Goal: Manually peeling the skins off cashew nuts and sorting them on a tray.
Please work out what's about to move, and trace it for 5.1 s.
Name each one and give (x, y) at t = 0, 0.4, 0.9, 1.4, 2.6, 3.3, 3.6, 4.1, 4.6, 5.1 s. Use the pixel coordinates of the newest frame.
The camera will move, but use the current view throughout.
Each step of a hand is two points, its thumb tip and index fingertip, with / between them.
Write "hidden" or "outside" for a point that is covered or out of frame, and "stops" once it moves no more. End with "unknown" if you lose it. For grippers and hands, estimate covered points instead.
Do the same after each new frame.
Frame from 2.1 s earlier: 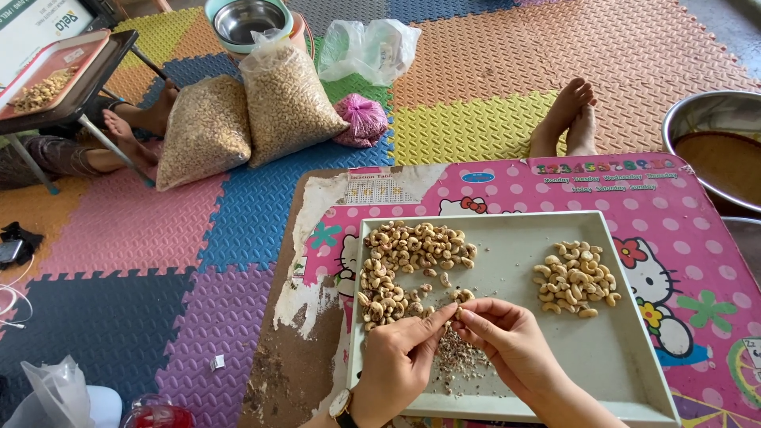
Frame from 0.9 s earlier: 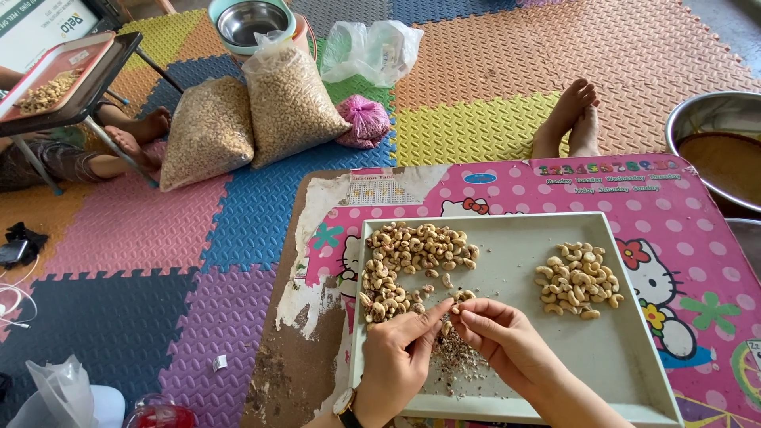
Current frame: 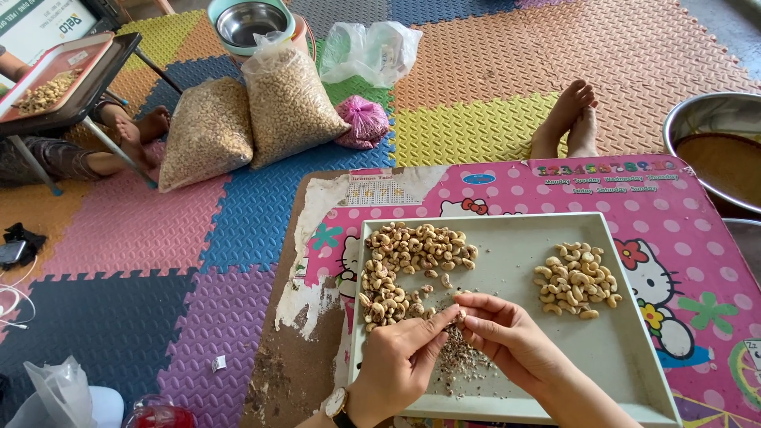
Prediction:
cashew nut: (461, 314) (463, 318) (465, 324) (466, 330) (464, 325) (465, 322) stops
left hand: (441, 339)/(459, 306) (441, 338)/(457, 309) (439, 346)/(461, 316) (434, 354)/(462, 323) (436, 346)/(460, 317) (437, 344)/(452, 305) (439, 338)/(446, 293) (439, 340)/(458, 310) stops
right hand: (471, 321)/(458, 299) (476, 321)/(468, 310) (478, 328)/(472, 316) (479, 336)/(472, 324) (476, 325)/(469, 313) (475, 323)/(470, 313) (476, 319)/(471, 308) (473, 320)/(468, 306) stops

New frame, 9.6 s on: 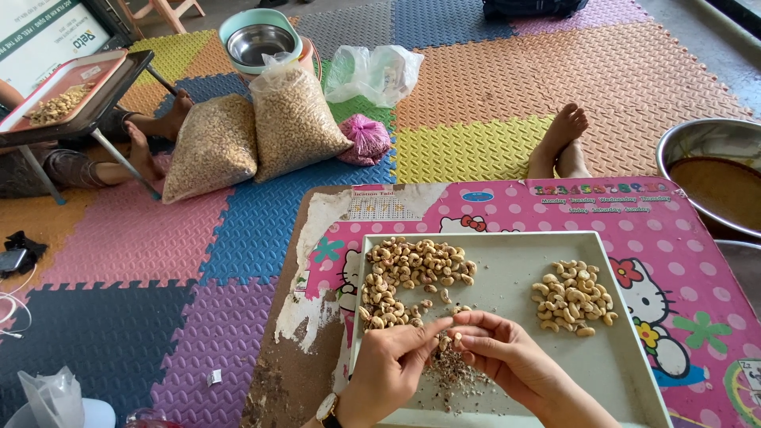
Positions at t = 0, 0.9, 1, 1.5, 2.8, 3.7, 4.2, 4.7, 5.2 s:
small black peeling knife: (407, 354) (375, 309) (370, 297) (421, 302) (417, 359) (416, 360) (416, 359) stops
cashew nut: (458, 339) (531, 299) (561, 299) hidden hidden hidden hidden hidden hidden
cashew nut: hidden hidden hidden hidden (465, 336) (465, 329) (460, 328) (456, 318) (458, 316)
left hand: (433, 346)/(451, 321) (396, 303)/(391, 307) (383, 302)/(386, 293) (425, 304)/(424, 298) (446, 354)/(465, 321) (436, 360)/(456, 334) (429, 359)/(452, 330) (430, 354)/(451, 321) (435, 350)/(451, 312)
right hand: (468, 337)/(456, 317) (528, 309)/(530, 298) (564, 308)/(566, 299) (533, 302)/(528, 278) (474, 340)/(461, 329) (470, 340)/(463, 325) (468, 338)/(458, 324) (461, 333)/(457, 315) (468, 332)/(460, 310)

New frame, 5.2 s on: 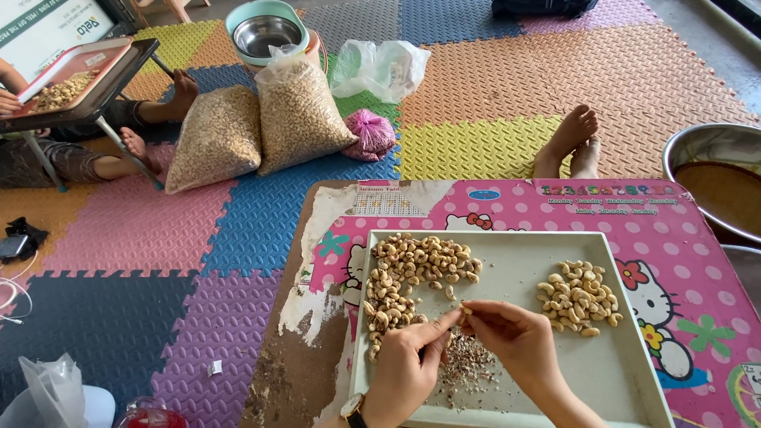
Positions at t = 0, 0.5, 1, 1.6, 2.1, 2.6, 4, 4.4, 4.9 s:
cashew nut: (465, 311) (466, 314) (467, 314) (468, 313) (469, 318) (468, 319) (470, 327) (472, 330) (467, 327)
right hand: (475, 328)/(468, 306) (476, 331)/(467, 313) (474, 329)/(470, 311) (477, 328)/(470, 307) (477, 331)/(468, 313) (475, 330)/(468, 312) (477, 338)/(468, 319) (482, 334)/(474, 322) (479, 332)/(464, 311)

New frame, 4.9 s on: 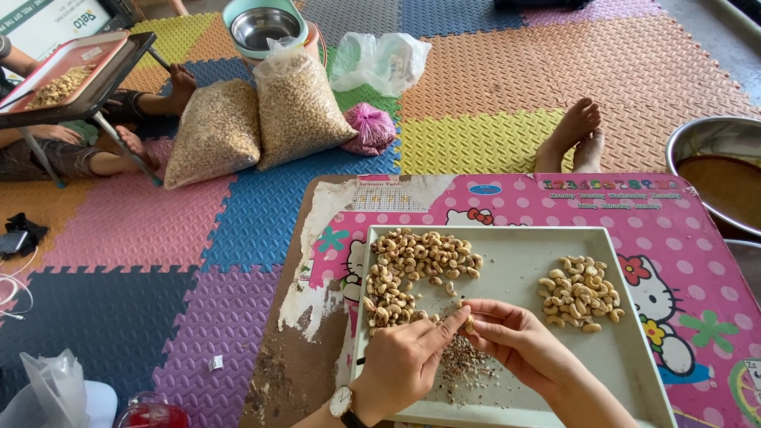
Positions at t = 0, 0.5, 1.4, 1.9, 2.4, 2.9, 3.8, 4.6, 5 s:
right hand: (480, 327)/(466, 307) (479, 329)/(466, 315) (481, 334)/(466, 318) (476, 334)/(464, 322) (476, 332)/(461, 319) (474, 335)/(464, 321) (471, 336)/(463, 323) (485, 328)/(470, 319) (483, 328)/(468, 311)

